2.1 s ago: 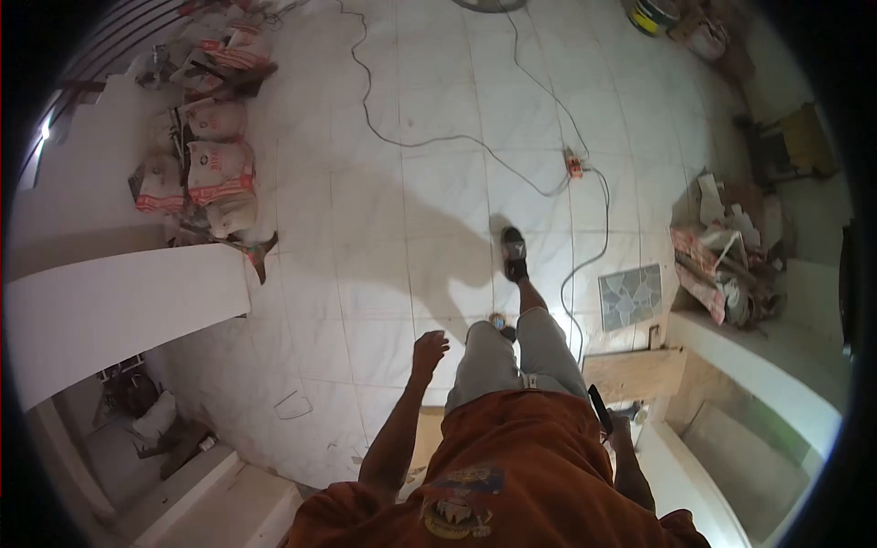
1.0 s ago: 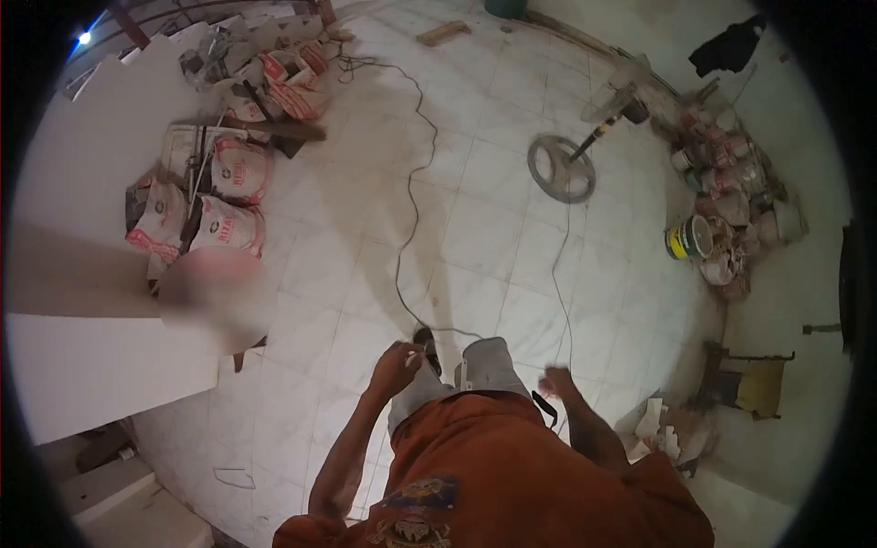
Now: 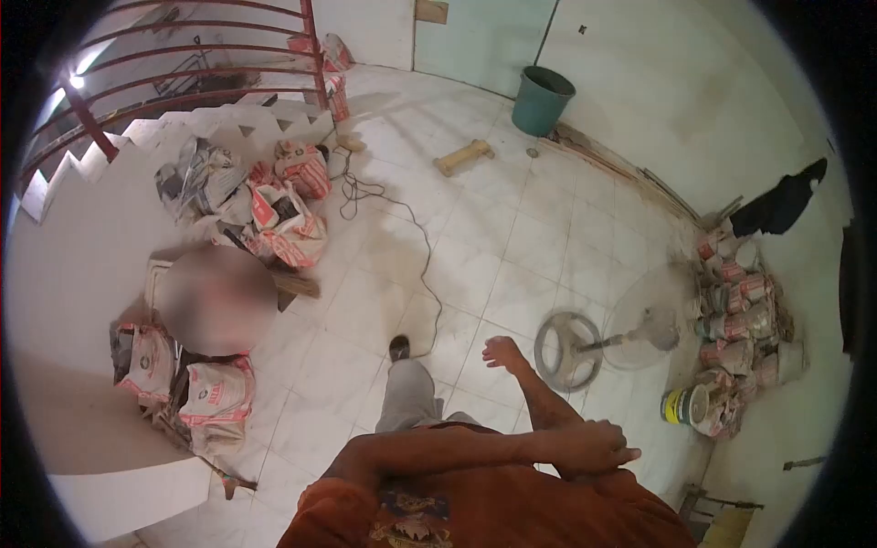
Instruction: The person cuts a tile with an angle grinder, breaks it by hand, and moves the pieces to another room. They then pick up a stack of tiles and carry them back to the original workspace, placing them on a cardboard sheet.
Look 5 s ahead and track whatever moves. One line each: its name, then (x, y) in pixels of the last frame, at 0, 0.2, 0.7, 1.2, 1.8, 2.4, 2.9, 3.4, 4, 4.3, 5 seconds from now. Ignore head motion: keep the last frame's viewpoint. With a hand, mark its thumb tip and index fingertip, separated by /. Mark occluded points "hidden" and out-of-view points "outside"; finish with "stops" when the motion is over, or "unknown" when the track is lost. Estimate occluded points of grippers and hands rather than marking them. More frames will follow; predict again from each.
left hand: (619, 472)/(623, 453) (601, 382)/(611, 372) (564, 192)/(566, 199) (549, 77)/(541, 91) (443, 13)/(444, 18) outside outside outside outside outside outside
right hand: (485, 341)/(482, 346) (487, 318)/(485, 324) (509, 253)/(506, 259) (495, 142)/(495, 148) (492, 102)/(493, 106) (458, 32)/(457, 38) outside outside outside outside outside

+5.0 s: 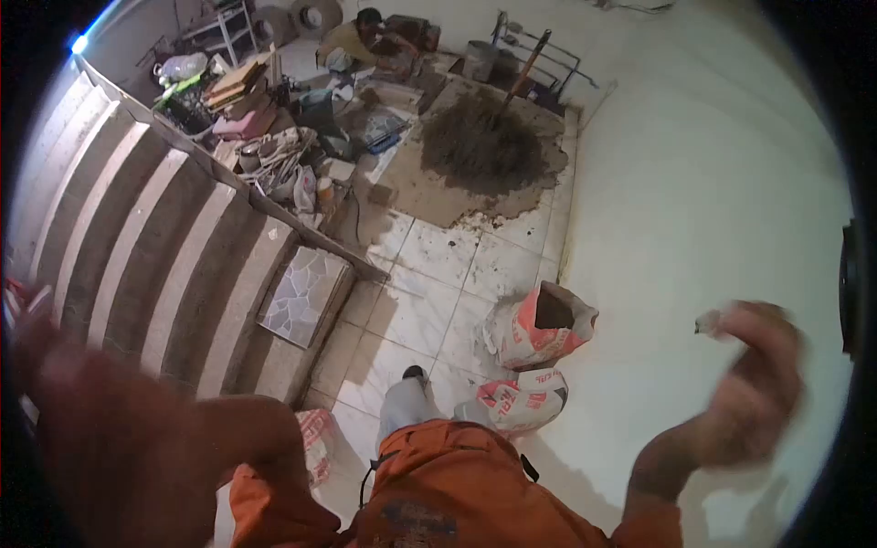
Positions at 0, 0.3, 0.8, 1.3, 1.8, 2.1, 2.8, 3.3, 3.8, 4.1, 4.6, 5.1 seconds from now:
stack of grey stone-pattern tiles: (378, 129) (378, 129) (378, 129) (378, 129) (378, 129) (378, 129) (374, 134) (375, 137) (377, 124) (390, 115) (403, 116) (378, 152)
right hand: (699, 383)/(720, 328) (541, 352)/(545, 350) (540, 248)/(545, 254) (480, 125)/(480, 131) (475, 111)/(479, 113) (431, 104)/(434, 109) (395, 119)/(400, 124) (390, 116)/(391, 124) (394, 106)/(404, 109) (412, 95)/(420, 96) (402, 87)/(415, 86) (350, 108)/(362, 102)

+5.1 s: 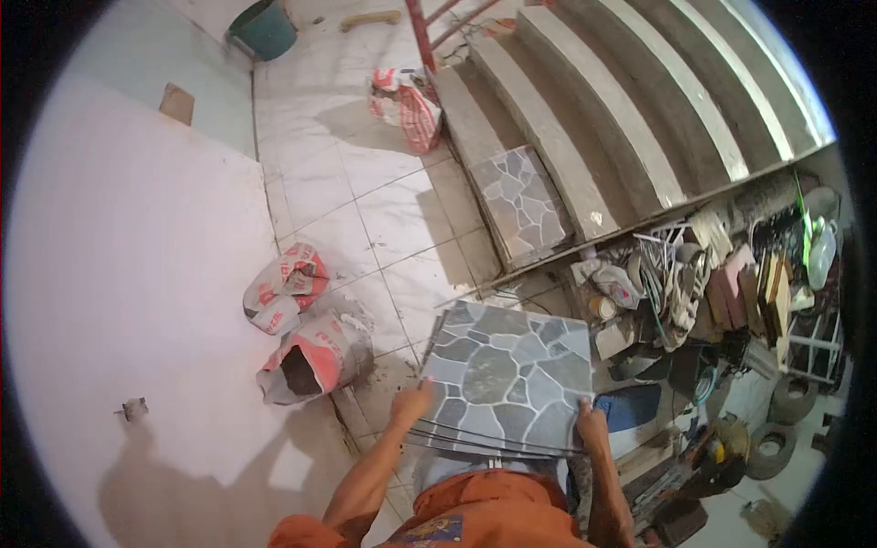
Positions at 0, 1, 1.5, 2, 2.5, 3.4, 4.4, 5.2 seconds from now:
stack of grey stone-pattern tiles: (504, 377) (308, 179) (300, 57) outside outside outside outside outside
left hand: (429, 376)/(415, 395) (272, 227)/(274, 243) (256, 92)/(255, 106) outside/(304, 2) outside outside outside outside
right hand: (581, 397)/(582, 414) (347, 143)/(353, 146) (335, 39)/(339, 41) outside outside outside outside outside

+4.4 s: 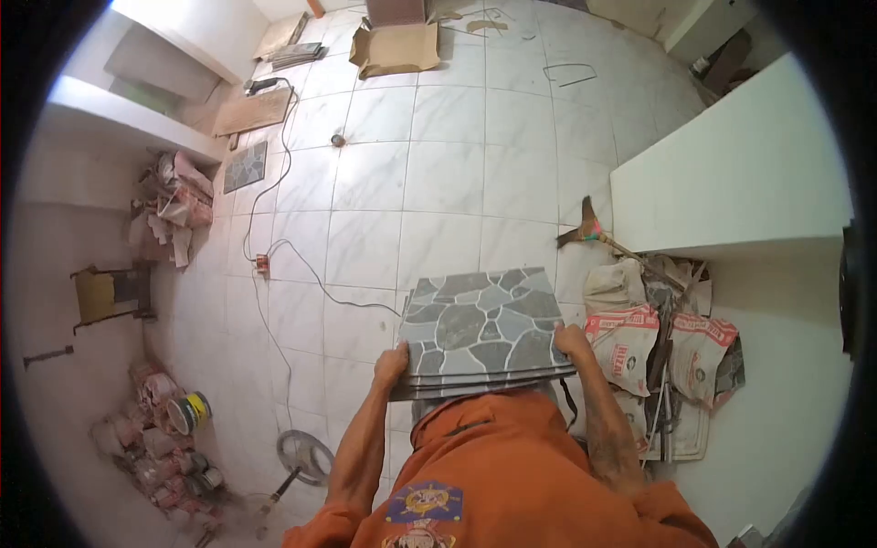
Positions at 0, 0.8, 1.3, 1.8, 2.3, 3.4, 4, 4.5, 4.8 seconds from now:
stack of grey stone-pattern tiles: (482, 330) (453, 267) (443, 257) (450, 269) (458, 253) (461, 238) (491, 219) (497, 205) (500, 203)
left hand: (405, 336)/(400, 356) (375, 245)/(370, 268) (354, 237)/(346, 263) (382, 230)/(366, 250) (402, 210)/(388, 222) (418, 198)/(404, 201) (426, 157)/(433, 162) (437, 137)/(438, 149) (441, 134)/(440, 143)
right hand: (555, 323)/(565, 338) (529, 238)/(539, 257) (528, 255)/(534, 277) (526, 283)/(522, 304) (522, 276)/(521, 294) (519, 276)/(513, 286) (555, 260)/(537, 259) (563, 249)/(544, 245) (570, 256)/(556, 258)

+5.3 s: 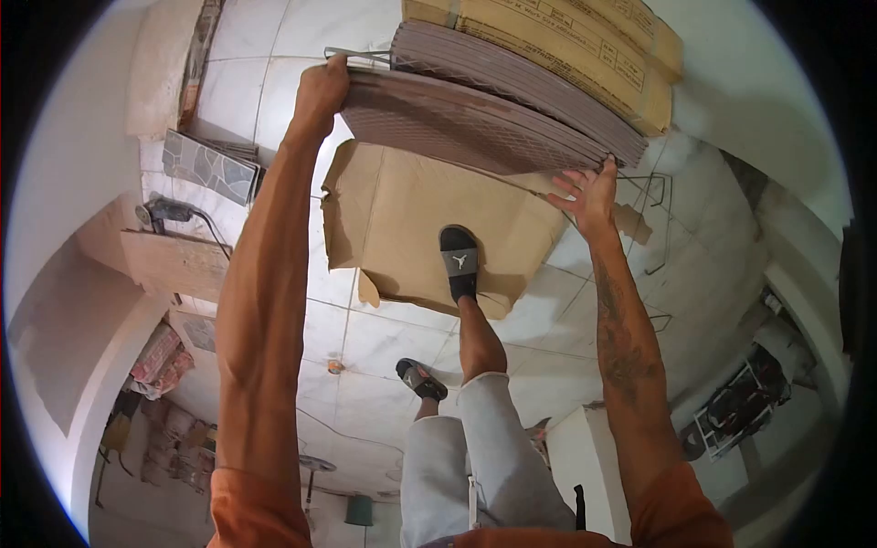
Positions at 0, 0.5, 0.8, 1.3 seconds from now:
left hand: (342, 56)/(350, 82) (334, 49)/(334, 66) (342, 269)/(338, 262) (357, 478)/(357, 472)
right hand: (611, 158)/(580, 167) (599, 162)/(570, 173) (513, 250)/(513, 254) (421, 398)/(430, 393)

